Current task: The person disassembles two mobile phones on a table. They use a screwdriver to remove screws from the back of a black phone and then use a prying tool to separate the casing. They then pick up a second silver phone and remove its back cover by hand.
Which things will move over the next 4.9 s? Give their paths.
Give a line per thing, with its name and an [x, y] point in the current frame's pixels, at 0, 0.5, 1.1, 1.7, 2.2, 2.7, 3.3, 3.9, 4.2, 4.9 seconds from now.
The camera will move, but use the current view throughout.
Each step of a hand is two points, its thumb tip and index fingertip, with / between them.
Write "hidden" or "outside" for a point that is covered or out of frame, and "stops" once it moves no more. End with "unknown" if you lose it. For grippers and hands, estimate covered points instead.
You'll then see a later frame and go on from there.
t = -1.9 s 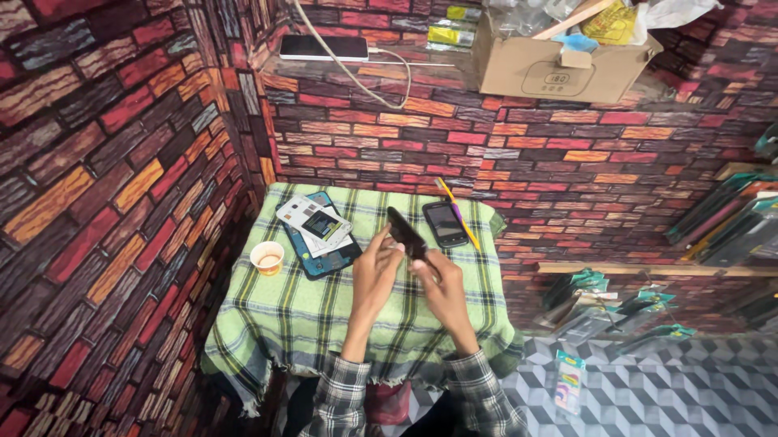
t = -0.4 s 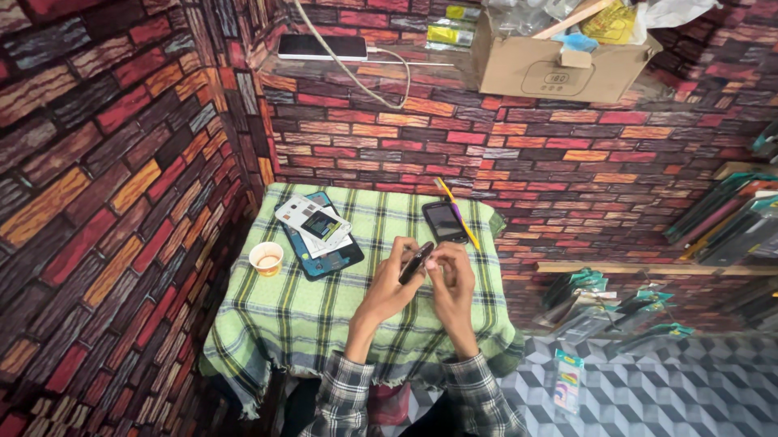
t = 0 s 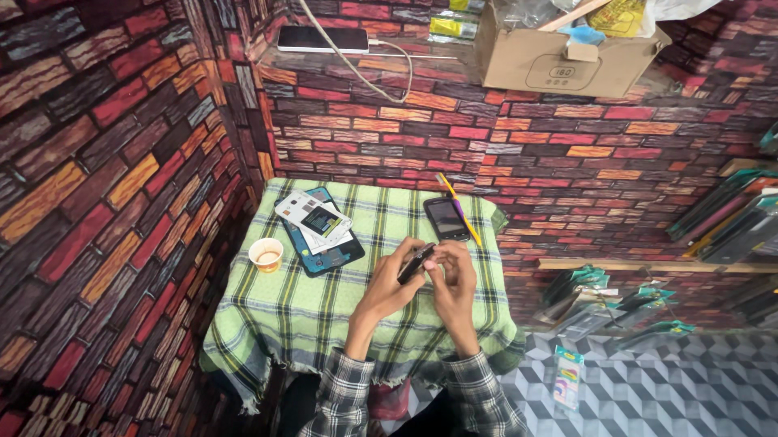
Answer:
black keypad phone casing: [416, 263] [416, 262] [418, 265] [423, 269] [419, 271] [408, 264] [400, 253] [403, 247] [406, 248] [398, 248]
left hand: [420, 275]/[423, 250] [410, 251]/[426, 249] [413, 257]/[429, 255] [417, 261]/[427, 266] [413, 261]/[426, 264] [394, 247]/[421, 255] [385, 238]/[387, 225] [416, 253]/[401, 229] [418, 255]/[403, 231] [408, 247]/[390, 228]
right hand: [427, 263]/[437, 249] [422, 266]/[433, 249] [424, 265]/[434, 250] [406, 277]/[442, 259] [419, 274]/[440, 255] [404, 277]/[416, 267] [392, 274]/[397, 245] [419, 266]/[416, 256] [414, 272]/[415, 255] [415, 281]/[414, 247]

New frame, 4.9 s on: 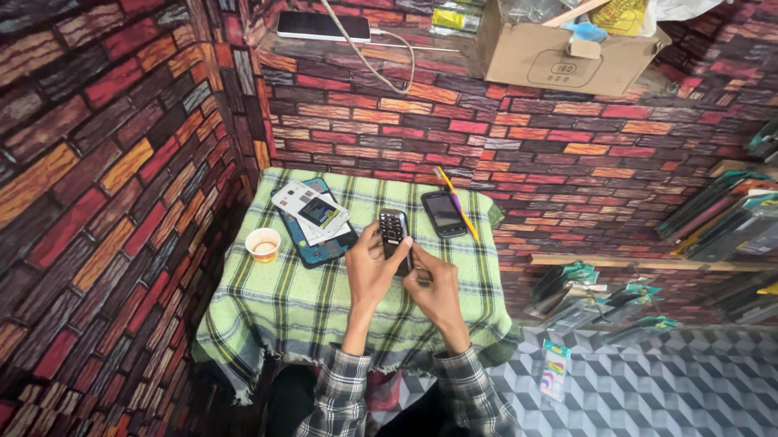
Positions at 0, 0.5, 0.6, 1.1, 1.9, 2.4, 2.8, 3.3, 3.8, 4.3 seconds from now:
black keypad phone casing: [396, 240] [390, 232] [398, 232] [407, 236] [404, 269] [401, 245] [395, 243] [391, 247] [398, 252] [401, 250]
left hand: [406, 240]/[388, 221] [391, 233]/[363, 210] [396, 234]/[367, 209] [420, 250]/[409, 220] [379, 231]/[403, 233] [393, 242]/[391, 237] [404, 247]/[386, 236] [398, 246]/[381, 240] [396, 240]/[376, 238] [408, 242]/[374, 228]
right hand: [412, 274]/[412, 240] [404, 269]/[410, 242] [415, 261]/[422, 239] [426, 256]/[434, 239] [399, 281]/[412, 255] [396, 252]/[405, 235] [392, 253]/[400, 238] [395, 255]/[397, 237] [397, 264]/[406, 253] [400, 263]/[404, 251]

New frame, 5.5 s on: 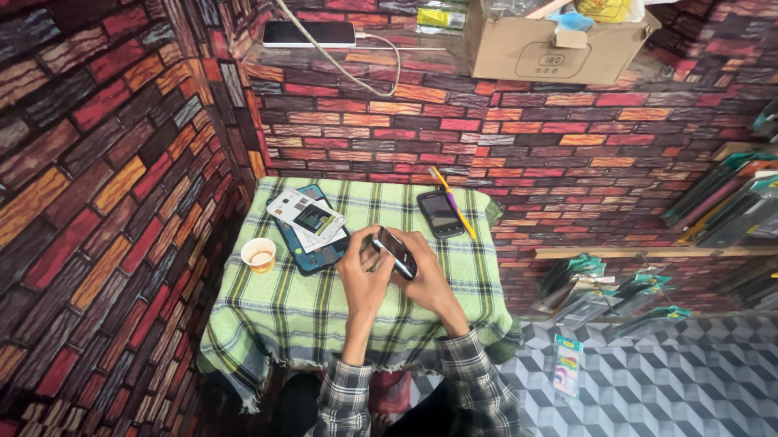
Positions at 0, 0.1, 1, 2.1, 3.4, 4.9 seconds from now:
black keypad phone casing: [395, 252] [396, 251] [400, 254] [425, 252] [431, 253] [441, 250]
left hand: [388, 252]/[378, 228] [389, 253]/[380, 228] [395, 264]/[381, 218] [416, 275]/[413, 237] [416, 277]/[419, 240] [413, 274]/[420, 245]
right hand: [388, 274]/[387, 228] [386, 277]/[389, 229] [396, 271]/[400, 228] [407, 246]/[425, 218] [422, 240]/[440, 214] [443, 233]/[458, 224]

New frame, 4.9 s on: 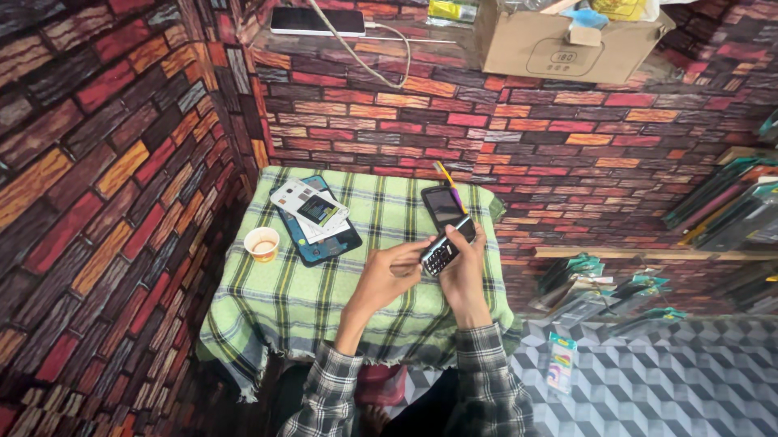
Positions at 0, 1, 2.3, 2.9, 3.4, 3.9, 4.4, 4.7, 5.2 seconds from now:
black keypad phone casing: [447, 245] [411, 241] [418, 247] [413, 243] [410, 243] [404, 241] [400, 241] [400, 241] [388, 237]
left hand: [419, 269]/[427, 239] [394, 251]/[381, 225] [402, 265]/[394, 230] [401, 254]/[397, 232] [403, 255]/[399, 242] [393, 248]/[389, 226] [396, 250]/[386, 224] [391, 251]/[388, 222] [386, 238]/[371, 215]
right hand: [450, 228]/[465, 220] [395, 251]/[414, 216] [399, 271]/[410, 231] [399, 257]/[406, 230] [404, 250]/[405, 232] [401, 257]/[402, 232] [400, 259]/[400, 234] [397, 260]/[402, 232] [399, 260]/[398, 238]

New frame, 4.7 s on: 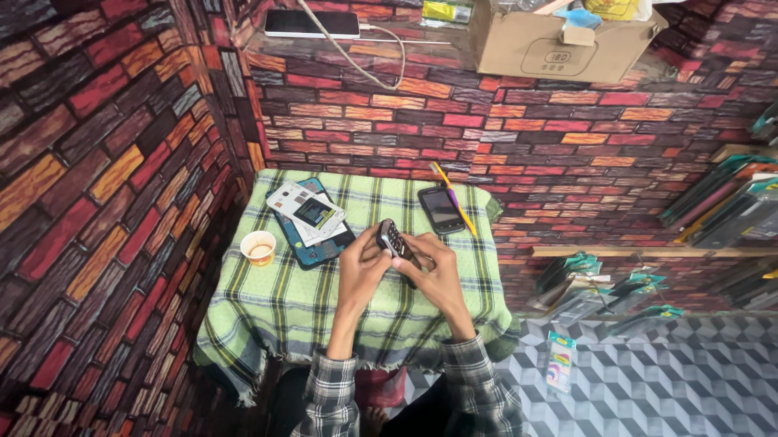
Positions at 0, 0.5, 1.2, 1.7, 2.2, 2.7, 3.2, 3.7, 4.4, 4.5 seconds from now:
black keypad phone casing: [396, 243] [385, 239] [381, 236] [387, 235] [385, 236] [391, 239] [386, 239] stops
green phone circuit board: hidden hidden hidden hidden hidden [401, 244] [396, 242] [394, 228] [419, 232] [423, 231]
left hand: [388, 253]/[385, 224] [382, 241]/[368, 217] [393, 249]/[365, 214] [397, 253]/[371, 212] [394, 250]/[365, 214] [398, 254]/[371, 213] [392, 247]/[366, 214] [393, 247]/[369, 215] [388, 245]/[377, 218] [389, 245]/[377, 220]
right hand: [394, 262]/[398, 234] [395, 262]/[395, 240] [399, 260]/[394, 245] [402, 269]/[402, 254] [401, 273]/[400, 251] [415, 273]/[413, 248] [419, 263]/[409, 230] [410, 256]/[412, 229] [430, 252]/[432, 243] [429, 254]/[433, 243]

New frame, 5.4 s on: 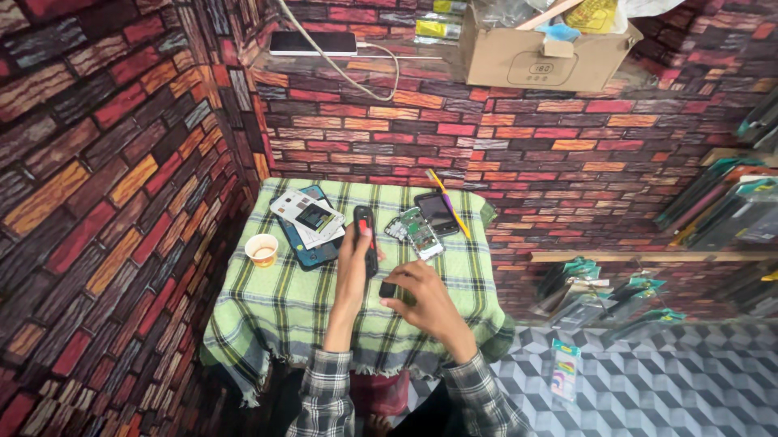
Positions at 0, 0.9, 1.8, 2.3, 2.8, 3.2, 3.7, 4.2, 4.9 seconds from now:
black keypad phone casing: [366, 240] [361, 235] [379, 256] [387, 251] [382, 218] [372, 218] [375, 223] [367, 228] [375, 232]
yellow and purple toothbrush: [449, 204] [449, 204] [449, 204] [449, 204] [449, 204] [452, 204] [462, 203] [418, 242] [409, 270]
small black square phone part: [388, 290] [404, 264] [403, 263] [403, 263] [403, 263] [403, 263] [403, 263] [403, 263] hidden
left hand: [366, 228]/[374, 228] [354, 228]/[362, 215] [384, 273]/[390, 266] [392, 261]/[393, 239] [381, 207]/[388, 197] [368, 199]/[384, 204] [368, 206]/[384, 208] [344, 200]/[378, 186] [351, 207]/[386, 196]
right hand: [384, 302]/[389, 282] [397, 273]/[401, 257] [425, 254]/[422, 252] [401, 251]/[398, 231] [397, 230]/[397, 214] [459, 221]/[467, 213] [483, 222]/[481, 211] [443, 285]/[440, 263] [428, 303]/[428, 295]

